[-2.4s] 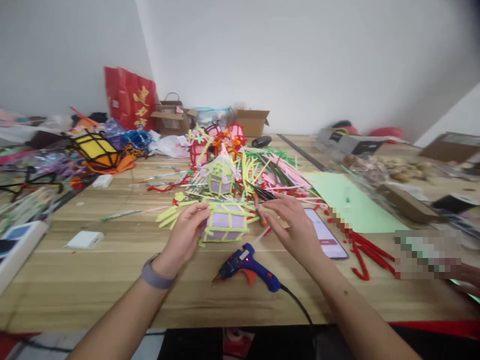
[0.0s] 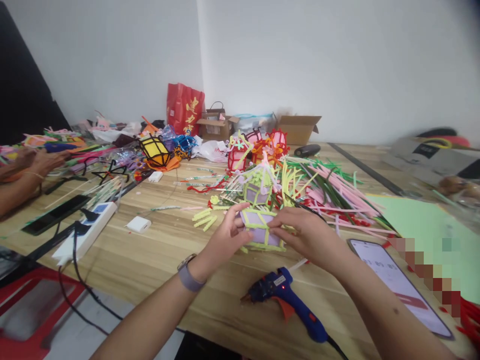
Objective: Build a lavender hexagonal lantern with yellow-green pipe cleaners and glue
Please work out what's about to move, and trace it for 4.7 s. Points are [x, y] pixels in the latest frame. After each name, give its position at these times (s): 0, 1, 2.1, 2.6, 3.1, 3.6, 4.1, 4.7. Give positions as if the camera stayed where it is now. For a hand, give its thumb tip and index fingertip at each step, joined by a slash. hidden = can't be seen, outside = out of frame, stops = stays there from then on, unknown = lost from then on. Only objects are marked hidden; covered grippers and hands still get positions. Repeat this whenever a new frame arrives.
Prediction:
lavender lantern with yellow-green pipe cleaner frame: [260, 228] [255, 236] [255, 229] [254, 233] [256, 236] [257, 244] [258, 255] [259, 252]
left hand: [257, 234]/[251, 206] [256, 236]/[246, 202] [259, 239]/[244, 199] [255, 243]/[247, 201] [251, 240]/[256, 215] [243, 230]/[245, 229] [245, 227]/[245, 226] [244, 240]/[250, 216]
right hand: [273, 228]/[269, 232] [256, 231]/[255, 237] [256, 234]/[254, 241] [256, 231]/[255, 241] [256, 231]/[255, 240] [255, 232]/[255, 240] [255, 231]/[247, 230] [257, 233]/[248, 235]

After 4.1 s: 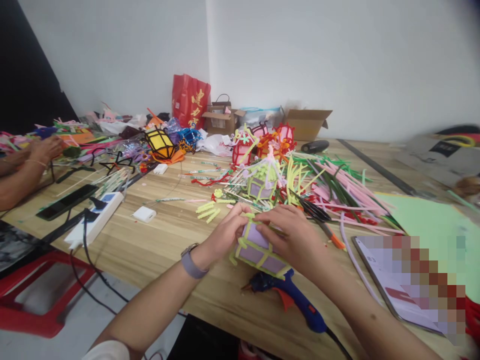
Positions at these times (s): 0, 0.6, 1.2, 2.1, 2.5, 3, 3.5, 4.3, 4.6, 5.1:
lavender lantern with yellow-green pipe cleaner frame: [261, 247] [262, 245] [263, 246] [264, 245] [264, 245] [266, 246] [266, 245] [267, 239] [267, 236] [271, 239]
left hand: [248, 220]/[249, 219] [247, 232]/[253, 209] [250, 234]/[256, 208] [250, 232]/[258, 210] [250, 231]/[260, 210] [241, 241]/[264, 207] [251, 248]/[265, 208] [256, 256]/[266, 209] [256, 254]/[267, 211] [255, 259]/[271, 215]
right hand: [259, 224]/[251, 223] [261, 226]/[251, 227] [261, 225]/[253, 230] [261, 227]/[258, 233] [262, 227]/[258, 233] [263, 227]/[260, 232] [263, 227]/[260, 233] [264, 228]/[259, 235] [264, 229]/[258, 235] [269, 225]/[263, 228]

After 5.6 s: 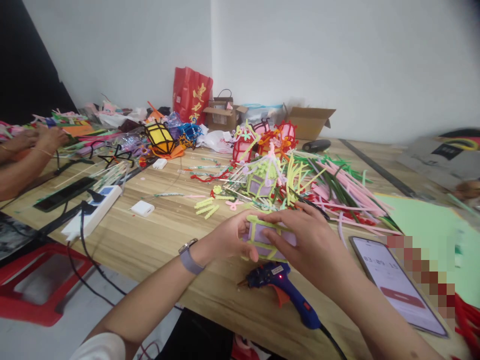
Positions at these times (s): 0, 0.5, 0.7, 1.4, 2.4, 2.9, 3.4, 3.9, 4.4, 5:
lavender lantern with yellow-green pipe cleaner frame: [270, 235] [267, 232] [268, 228] [267, 221] [267, 216] [267, 215] [265, 213] [264, 214] [266, 215] [268, 217]
left hand: [255, 262]/[271, 219] [259, 268]/[273, 220] [264, 271]/[271, 218] [269, 270]/[266, 209] [273, 273]/[266, 207] [271, 266]/[263, 203] [269, 257]/[261, 202] [268, 248]/[260, 200] [265, 234]/[260, 201] [263, 235]/[260, 203]
right hand: [267, 227]/[261, 220] [259, 231]/[253, 235] [271, 237]/[264, 248] [278, 224]/[279, 229] [275, 244]/[281, 258] [277, 240]/[276, 253] [271, 250]/[265, 259] [312, 227]/[319, 252] [303, 239]/[310, 245] [311, 221]/[315, 234]

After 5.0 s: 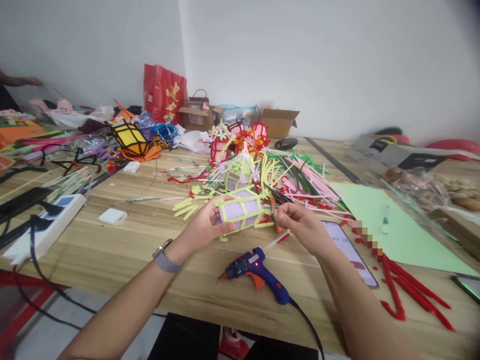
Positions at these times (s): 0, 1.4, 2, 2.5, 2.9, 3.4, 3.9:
lavender lantern with yellow-green pipe cleaner frame: [241, 210] [242, 220] [233, 203] [212, 189] [210, 189] [223, 195] [225, 199]
blue hot glue gun with orange trigger: [255, 268] [255, 268] [255, 268] [255, 270] [261, 253] [270, 213] [268, 215]
left hand: [236, 227]/[235, 198] [230, 205]/[238, 210] [227, 206]/[230, 198] [200, 186]/[206, 182] [199, 187]/[204, 182] [216, 196]/[220, 187] [226, 203]/[229, 189]
right hand: [277, 209]/[282, 221] [259, 226]/[257, 225] [266, 213]/[264, 214] [262, 279]/[266, 271] [264, 261]/[268, 263] [268, 219]/[264, 225] [266, 217]/[262, 226]

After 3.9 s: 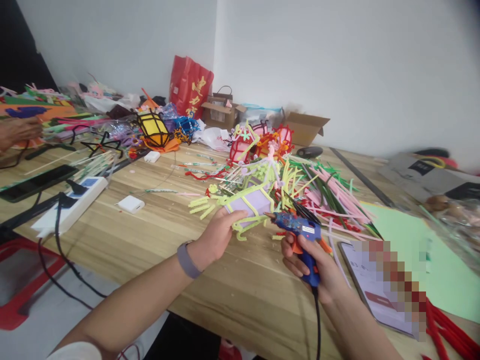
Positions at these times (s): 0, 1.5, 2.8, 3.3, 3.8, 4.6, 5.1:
lavender lantern with yellow-green pipe cleaner frame: [250, 206] [250, 207] [250, 208] [239, 194] [246, 204] [251, 214] [253, 215]
blue hot glue gun with orange trigger: [302, 233] [301, 235] [309, 239] [272, 269] [271, 279] stops
left hand: [252, 211]/[255, 195] [255, 213]/[260, 200] [254, 213]/[257, 198] [229, 191]/[234, 184] [235, 197]/[243, 190] [242, 199]/[251, 199] [244, 199]/[253, 202]
right hand: [297, 234]/[288, 242] [290, 235]/[285, 249] [295, 236]/[290, 244] [271, 284]/[272, 284] [272, 257]/[285, 269] [268, 218]/[265, 218] [270, 218]/[266, 219]

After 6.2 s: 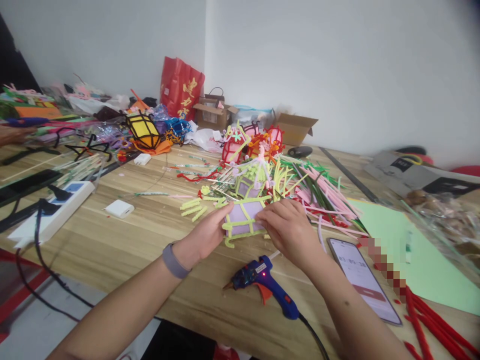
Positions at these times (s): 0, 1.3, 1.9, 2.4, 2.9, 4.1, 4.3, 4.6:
lavender lantern with yellow-green pipe cleaner frame: [245, 219] [247, 215] [241, 206] [228, 193] [223, 190] [245, 210] [243, 210] [249, 216]
blue hot glue gun with orange trigger: [262, 278] [262, 278] [262, 278] [262, 278] [284, 274] [308, 232] [314, 232] [314, 229]
left hand: [238, 202]/[249, 204] [241, 210]/[245, 203] [229, 195]/[240, 196] [221, 189]/[227, 189] [213, 188]/[223, 193] [239, 209]/[239, 223] [244, 216]/[246, 210] [247, 219]/[251, 219]
right hand: [261, 218]/[257, 221] [272, 214]/[269, 214] [267, 209]/[265, 200] [275, 265]/[290, 274] [286, 289]/[284, 281] [294, 234]/[290, 232] [299, 232]/[294, 231] [286, 230]/[287, 222]

